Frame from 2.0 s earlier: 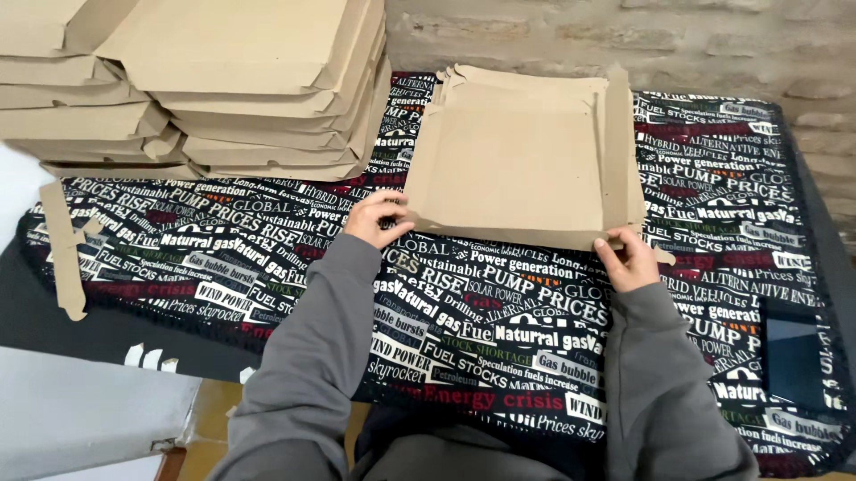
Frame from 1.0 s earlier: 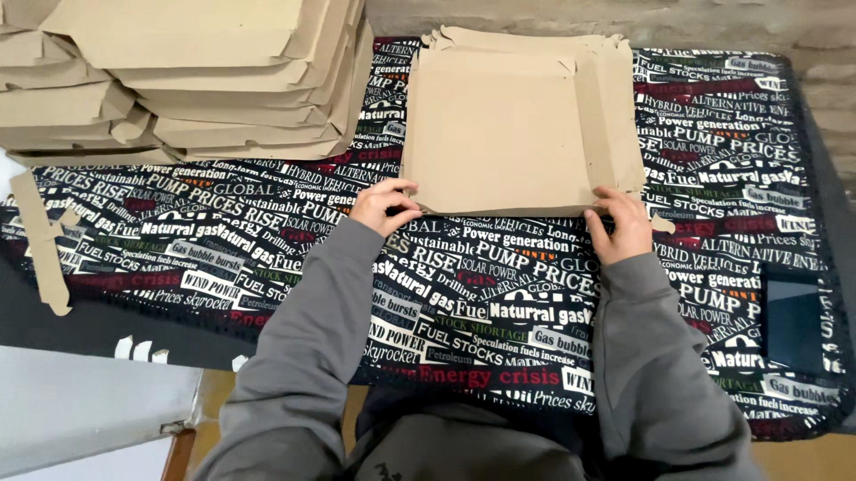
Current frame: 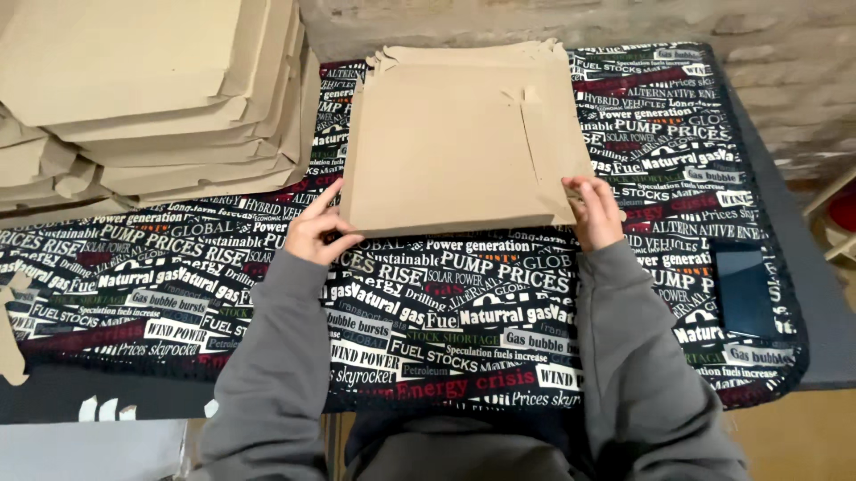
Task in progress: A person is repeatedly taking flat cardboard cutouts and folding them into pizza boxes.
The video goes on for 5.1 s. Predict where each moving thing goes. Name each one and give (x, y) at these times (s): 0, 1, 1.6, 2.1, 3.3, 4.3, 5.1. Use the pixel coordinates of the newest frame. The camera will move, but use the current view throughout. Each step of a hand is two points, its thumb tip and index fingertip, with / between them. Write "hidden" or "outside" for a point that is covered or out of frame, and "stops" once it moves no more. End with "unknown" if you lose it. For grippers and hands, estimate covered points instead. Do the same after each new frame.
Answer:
brown cardboard pizza box half: (448, 158) (463, 276) (460, 281) (457, 292) (211, 81) (113, 53) (113, 53)
left hand: (360, 237)/(355, 233) (342, 376)/(344, 372) (344, 374)/(343, 371) (345, 375)/(344, 371) (167, 249)/(143, 250) (103, 108)/(43, 52) (403, 185)/(400, 185)
right hand: (587, 183)/(578, 177) (586, 185)/(573, 171) (578, 185)/(549, 177) (581, 179)/(539, 190) (551, 195)/(547, 187) (527, 212)/(527, 193) (527, 216)/(530, 191)

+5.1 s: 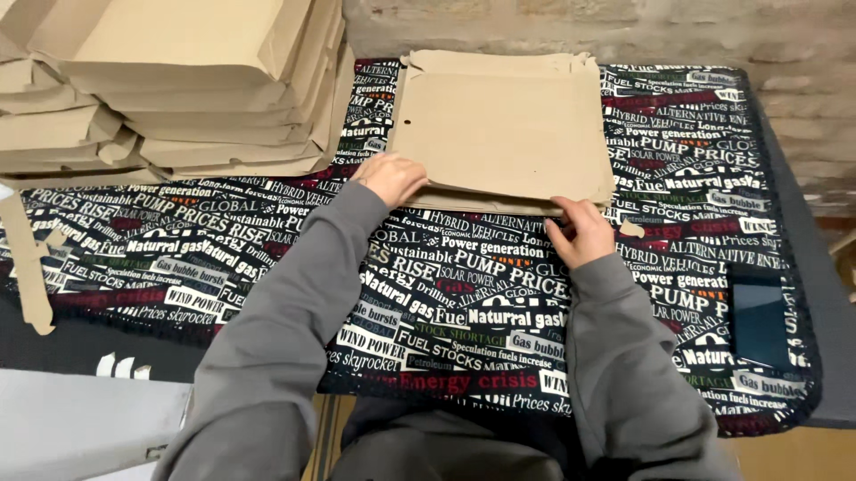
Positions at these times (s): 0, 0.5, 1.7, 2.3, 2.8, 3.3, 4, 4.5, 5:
brown cardboard pizza box half: (500, 131) (490, 170) (466, 148) (471, 150) (475, 146) (481, 145) (502, 206) (504, 220) (500, 219)
left hand: (426, 182)/(423, 181) (436, 234)/(452, 223) (379, 217)/(380, 213) (398, 215)/(400, 212) (402, 211)/(406, 197) (392, 215)/(390, 213) (368, 238)/(367, 231) (373, 243)/(371, 236) (378, 243)/(375, 236)
right hand: (545, 224)/(550, 199) (512, 261)/(531, 230) (548, 217)/(550, 216) (551, 219)/(554, 219) (545, 223)/(549, 221) (574, 205)/(575, 190) (652, 184)/(653, 172) (663, 186)/(650, 180) (656, 182)/(636, 169)

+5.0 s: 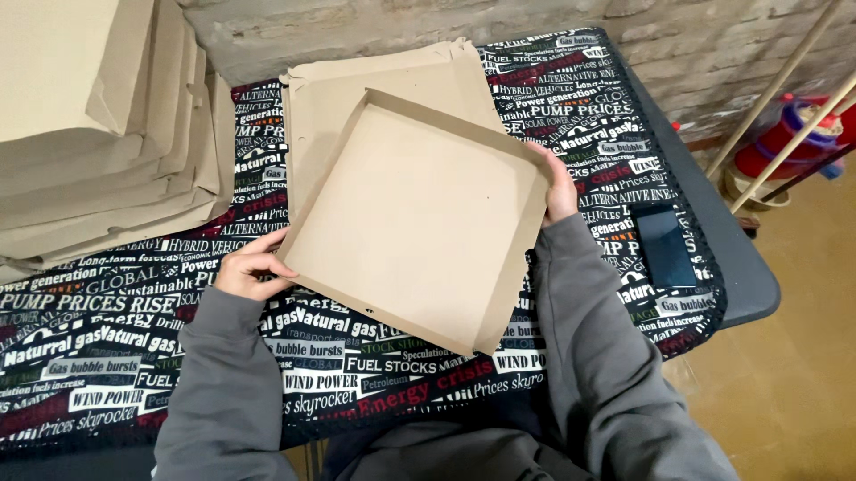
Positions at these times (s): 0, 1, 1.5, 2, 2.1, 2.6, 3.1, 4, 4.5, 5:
brown cardboard pizza box half: (56, 73) (56, 73) outside (233, 60) (355, 78) (395, 136) (397, 159) (382, 176) (378, 171) (386, 147)
brown cardboard pizza box half: (417, 220) (381, 170) (374, 177) (374, 177) (374, 177) (374, 177) (374, 181) (374, 186) (369, 180) (372, 150)
left hand: (300, 277)/(294, 271) (324, 256)/(302, 236) (92, 104)/(73, 54) (208, 174)/(90, 105) (258, 192)/(172, 139) (341, 217)/(330, 198) (307, 217)/(310, 206) (288, 226)/(281, 225) (281, 212)/(276, 207) (293, 226)/(274, 200)
right hand: (550, 149)/(531, 141) (514, 164)/(509, 158) (509, 168)/(502, 163) (523, 164)/(524, 137) (535, 164)/(525, 131) (507, 172)/(501, 178) (489, 213)/(492, 197) (464, 223)/(482, 207) (463, 224)/(471, 200) (483, 183)/(485, 173)

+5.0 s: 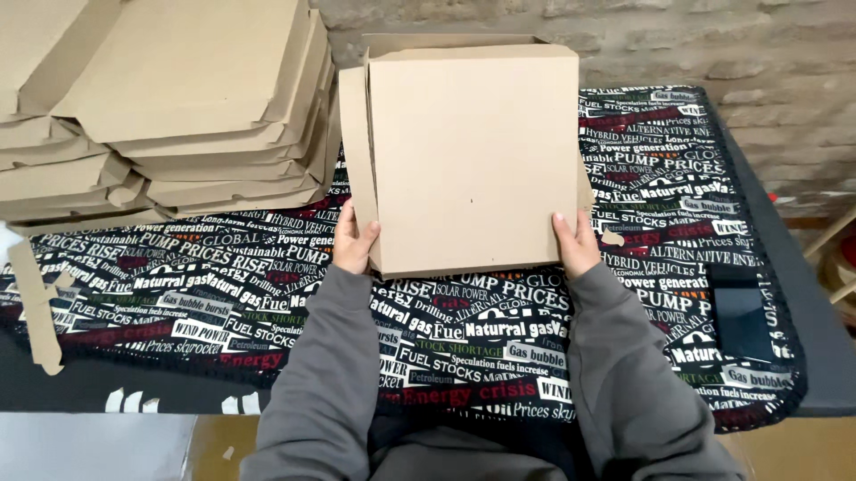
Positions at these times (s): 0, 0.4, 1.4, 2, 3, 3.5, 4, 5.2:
brown cardboard pizza box half: (475, 163) (450, 196) (432, 215) (423, 221) (427, 248) (431, 250) (430, 254) (472, 182)
brown cardboard pizza box half: (464, 163) (439, 199) (422, 222) (420, 225) hidden hidden hidden hidden
left hand: (380, 217)/(369, 192) (324, 201)/(335, 183) (286, 190)/(310, 175) (280, 187)/(295, 168) (272, 201)/(316, 188) (283, 199)/(331, 196) (306, 193)/(310, 196) (410, 226)/(384, 186)
right hand: (557, 212)/(560, 204) (551, 217)/(548, 208) (529, 225)/(524, 218) (531, 226)/(522, 215) (525, 236)/(517, 223) (523, 231)/(518, 219) (524, 236)/(516, 222) (564, 215)/(572, 194)

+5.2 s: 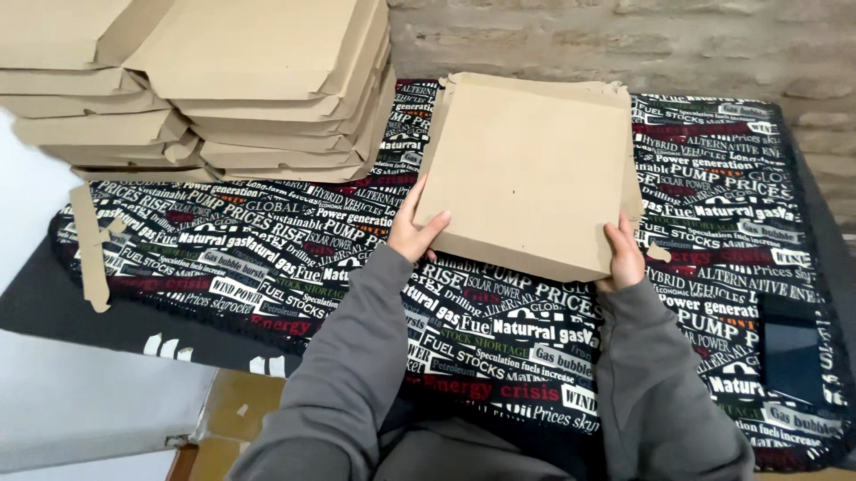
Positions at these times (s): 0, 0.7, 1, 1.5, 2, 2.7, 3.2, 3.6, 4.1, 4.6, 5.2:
brown cardboard pizza box half: (522, 178) (432, 105) (292, 48) (251, 33) (237, 18) (249, 46) stops
brown cardboard pizza box half: (581, 143) (581, 143) (581, 143) (581, 143) (581, 143) (581, 143) (553, 140) (558, 178) (550, 182) (519, 168) (503, 167)
left hand: (451, 215)/(429, 172) (353, 186)/(328, 138) (202, 98)/(185, 64) (154, 56)/(71, 86) (322, 69)/(296, 53) (418, 203)/(425, 202) (442, 187)/(447, 185) (462, 257)/(461, 254) (475, 264)/(472, 249) (397, 212)/(397, 205) (484, 262)/(483, 240)
right hand: (609, 223)/(620, 202) (657, 226)/(611, 194) (631, 226)/(590, 199) (616, 229)/(567, 217) (579, 233)/(567, 220) (569, 238)/(566, 225) (562, 242)/(571, 213) (573, 233)/(590, 236) (552, 245)/(569, 246) (607, 222)/(610, 212) (557, 249)/(555, 238)

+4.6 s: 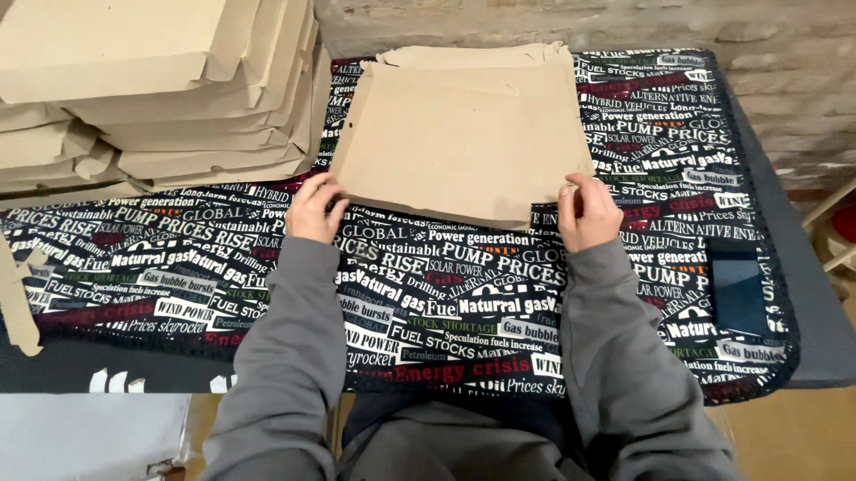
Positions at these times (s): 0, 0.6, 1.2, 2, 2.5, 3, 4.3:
brown cardboard pizza box half: (448, 144) (433, 146) (423, 151) (431, 159) (454, 155) (475, 147) (446, 195)
left hand: (349, 202)/(347, 194) (444, 242)/(440, 220) (495, 241)/(487, 243) (486, 249)/(479, 227) (486, 255)/(477, 237) (414, 223)/(404, 221) (413, 268)/(410, 268)
right hand: (560, 186)/(561, 176) (516, 219)/(512, 208) (505, 220)/(507, 215) (507, 232)/(493, 210) (494, 239)/(486, 224) (611, 172)/(619, 163) (546, 191)/(563, 166)

